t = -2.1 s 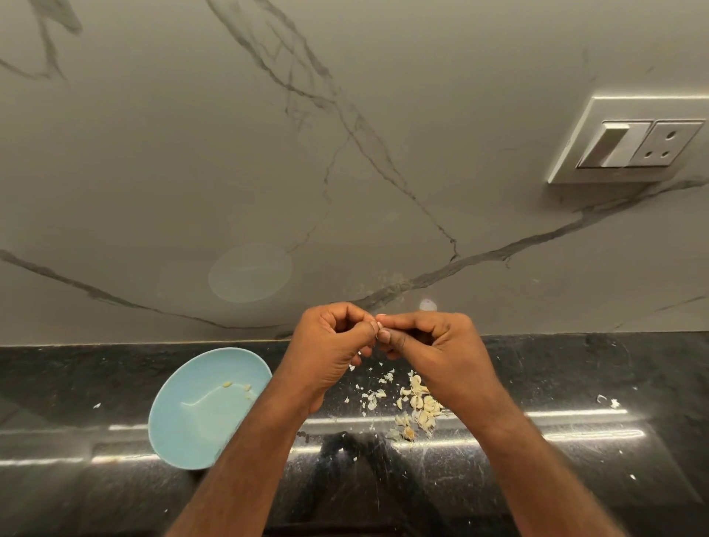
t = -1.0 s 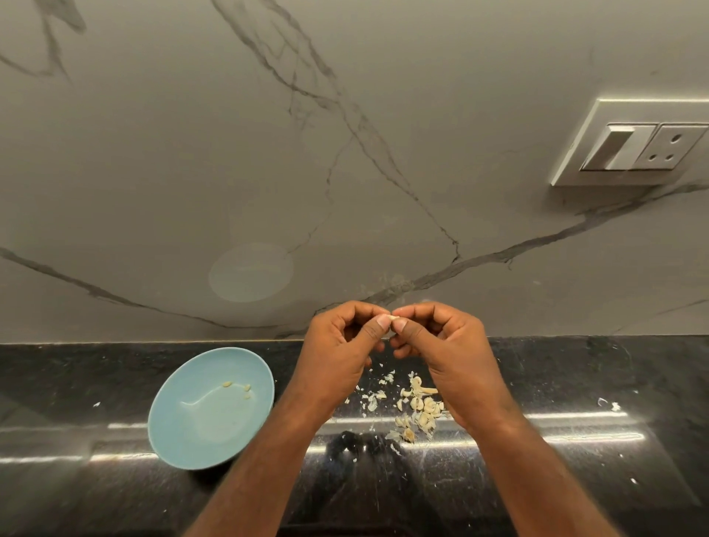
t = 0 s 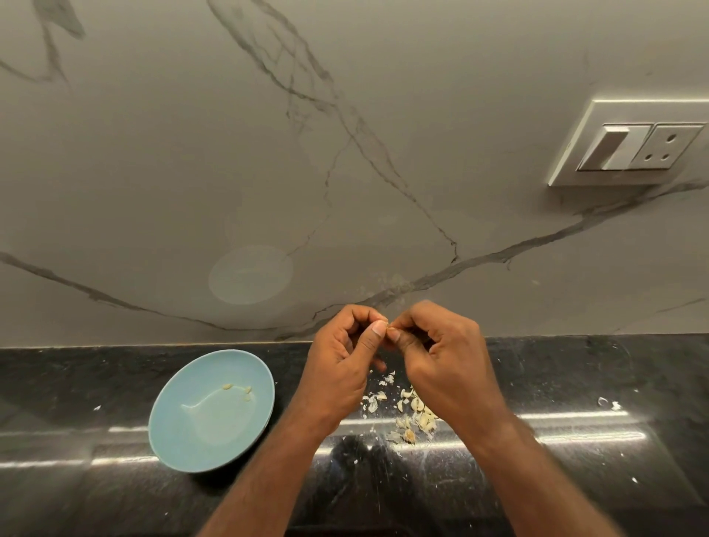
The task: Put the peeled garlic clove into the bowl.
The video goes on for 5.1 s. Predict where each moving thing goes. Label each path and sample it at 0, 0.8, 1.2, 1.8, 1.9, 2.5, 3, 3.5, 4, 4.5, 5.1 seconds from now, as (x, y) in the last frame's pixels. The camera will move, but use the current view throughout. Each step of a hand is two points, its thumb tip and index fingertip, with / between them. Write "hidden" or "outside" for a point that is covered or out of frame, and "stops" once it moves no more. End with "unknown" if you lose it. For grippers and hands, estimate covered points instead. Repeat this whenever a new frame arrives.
left hand: (383, 323)/(389, 327) (381, 330)/(383, 323) (380, 331)/(384, 317) (383, 330)/(369, 309) (385, 332)/(370, 306) (387, 341)/(363, 305) (375, 321)/(371, 300) (386, 322)/(393, 318) (374, 309)/(383, 318) (370, 316)/(380, 319) (389, 326)/(391, 326)
right hand: (392, 328)/(395, 341) (399, 319)/(393, 334) (388, 332)/(384, 320) (383, 333)/(382, 334) (384, 335)/(383, 335) (390, 346)/(376, 328) (395, 331)/(391, 318) (394, 329)/(394, 319) (397, 326)/(393, 321) (398, 328)/(395, 318) (396, 331)/(391, 323)

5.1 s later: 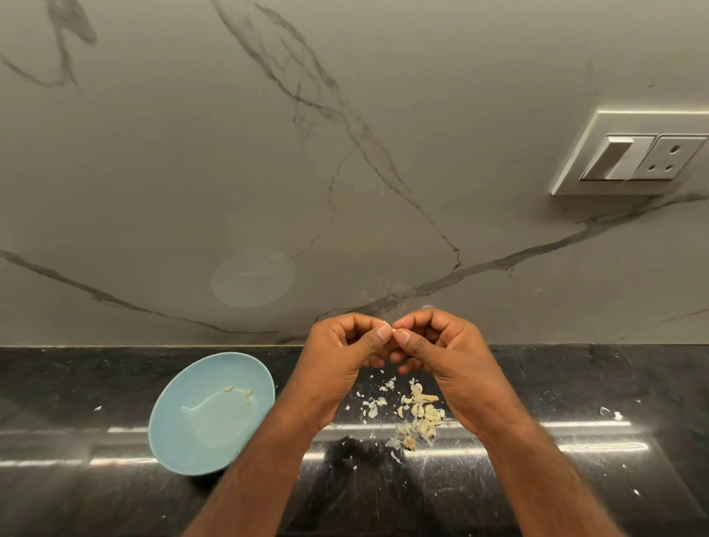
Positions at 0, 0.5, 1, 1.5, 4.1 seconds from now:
small garlic clove: (392, 329) (392, 329) (384, 321) (388, 324) (205, 424)
left hand: (391, 332)/(393, 332) (390, 332)/(391, 336) (381, 317)/(385, 324) (384, 321)/(392, 323) (314, 405)/(322, 419)
right hand: (398, 337)/(393, 329) (398, 334)/(391, 329) (388, 333)/(383, 325) (397, 331)/(389, 326) (317, 363)/(304, 361)

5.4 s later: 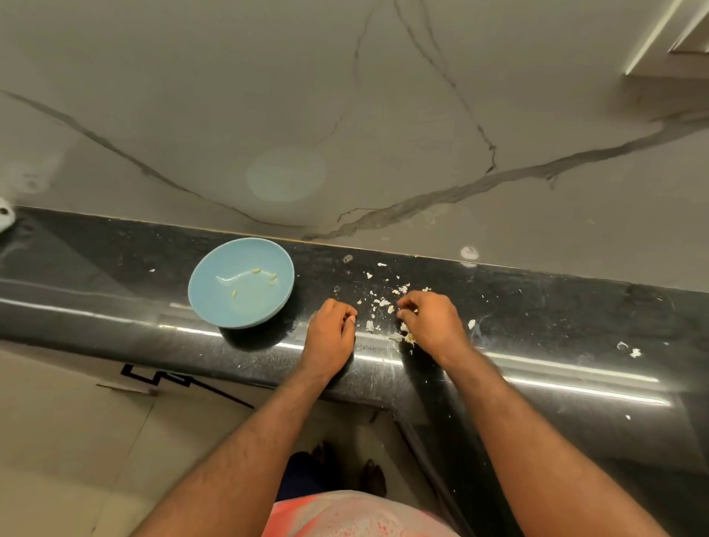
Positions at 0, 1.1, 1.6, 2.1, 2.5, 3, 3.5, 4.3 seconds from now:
small garlic clove: (400, 309) (385, 222) (390, 219) (390, 212) (375, 217) (384, 219) (385, 219) (393, 221)
left hand: (350, 316)/(355, 315) (380, 223)/(385, 224) (386, 220)/(392, 219) (380, 214)/(385, 209) (372, 218)/(379, 221) (381, 219)/(387, 221) (379, 221)/(386, 220) (386, 223)/(392, 220)
right hand: (403, 309)/(399, 305) (384, 223)/(381, 225) (385, 219)/(389, 224) (391, 215)/(389, 217) (396, 223)/(389, 230) (384, 223)/(380, 213) (383, 220)/(380, 221) (389, 225)/(391, 225)

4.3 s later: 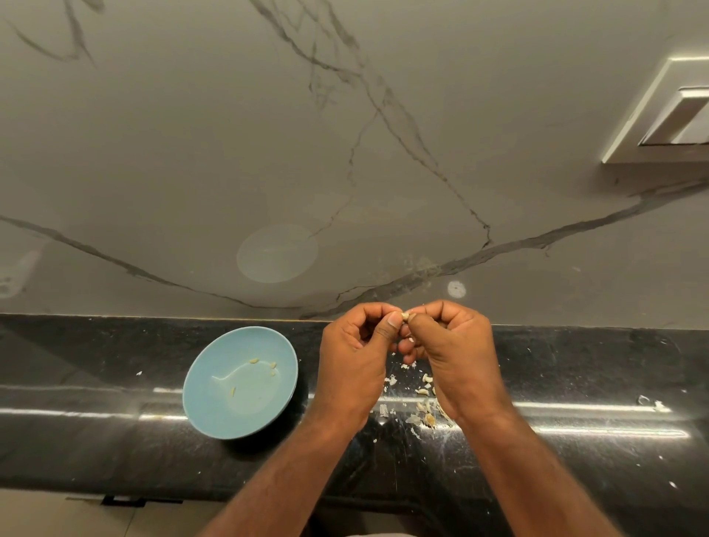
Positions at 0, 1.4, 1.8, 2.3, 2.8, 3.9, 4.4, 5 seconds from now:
left hand: (397, 317)/(403, 314) (389, 309)/(395, 310) (395, 314)/(400, 313) (400, 311)/(407, 308) (400, 307)/(405, 305) (399, 303)/(406, 305) (390, 304)/(399, 299) (395, 307)/(398, 299)
right hand: (400, 319)/(404, 321) (426, 310)/(426, 301) (400, 318)/(399, 319) (405, 314)/(405, 324) (404, 310)/(401, 316) (396, 312)/(401, 322) (430, 287)/(423, 305) (429, 298)/(425, 282)

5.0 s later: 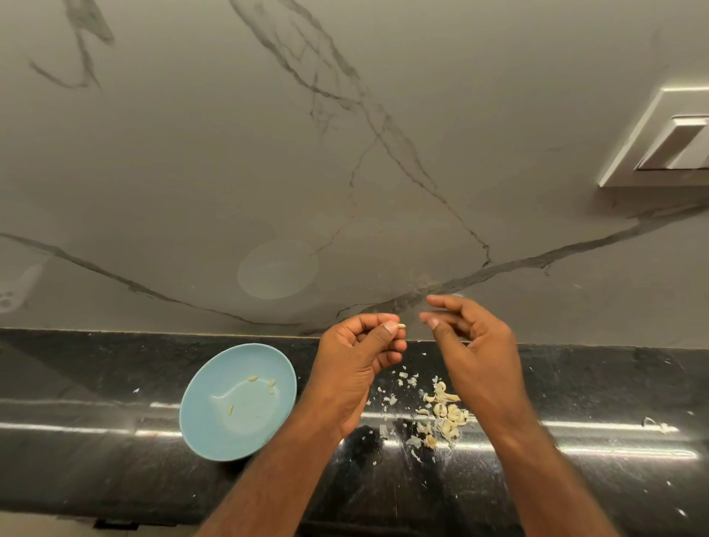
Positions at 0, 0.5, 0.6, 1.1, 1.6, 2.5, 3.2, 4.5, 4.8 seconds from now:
small garlic clove: (400, 326) (398, 328) (400, 329) (397, 326) (396, 329) (379, 338) (231, 412) stops
pale garlic clove: hidden hidden hidden hidden hidden hidden hidden (425, 417) (431, 400)
left hand: (394, 329)/(398, 320) (392, 325)/(398, 323) (392, 326)/(399, 325) (366, 314)/(386, 324) (391, 321)/(397, 334) (364, 336)/(382, 360) (323, 412)/(337, 436) (378, 420)/(377, 434) (372, 408)/(377, 434)
right hand: (428, 319)/(424, 303) (400, 331)/(396, 339) (400, 334)/(397, 343) (401, 330)/(397, 330) (398, 334)/(394, 334) (382, 336)/(370, 351) (280, 340)/(257, 353) (434, 412)/(429, 423) (436, 403)/(433, 408)

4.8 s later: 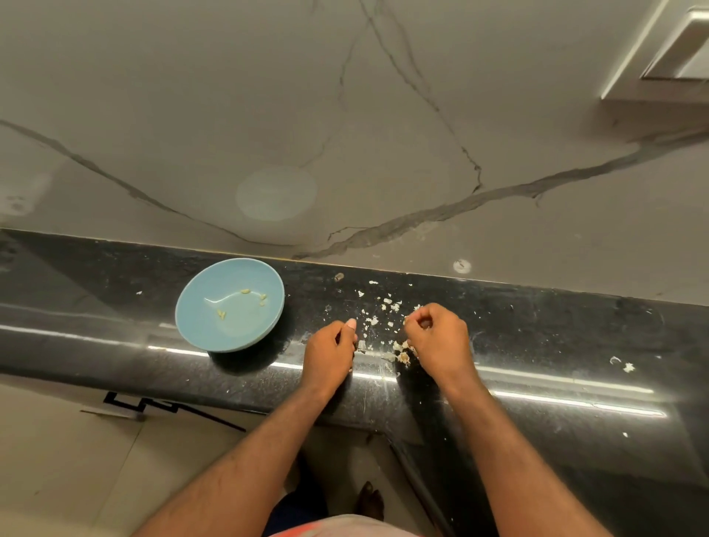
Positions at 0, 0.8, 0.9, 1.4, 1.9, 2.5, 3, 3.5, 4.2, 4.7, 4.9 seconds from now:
pale garlic clove: (408, 319) (401, 288) (402, 285) (414, 275) (402, 258) (378, 246) (385, 232) (379, 233) (380, 239) stops
left hand: (353, 322)/(355, 345) (396, 289)/(403, 295) (396, 286)/(405, 291) (412, 281)/(415, 276) (398, 261)/(403, 255) (372, 246)/(376, 240) (378, 229)/(388, 232) (372, 232)/(384, 237) (378, 240)/(388, 245) (377, 237)/(383, 241) (377, 239)/(380, 243)
right hand: (412, 322)/(408, 325) (404, 292)/(401, 288) (406, 290)/(402, 284) (413, 278)/(413, 280) (394, 260)/(399, 264) (378, 252)/(376, 253) (392, 238)/(391, 236) (387, 233)/(383, 231) (382, 241)/(381, 234) stops

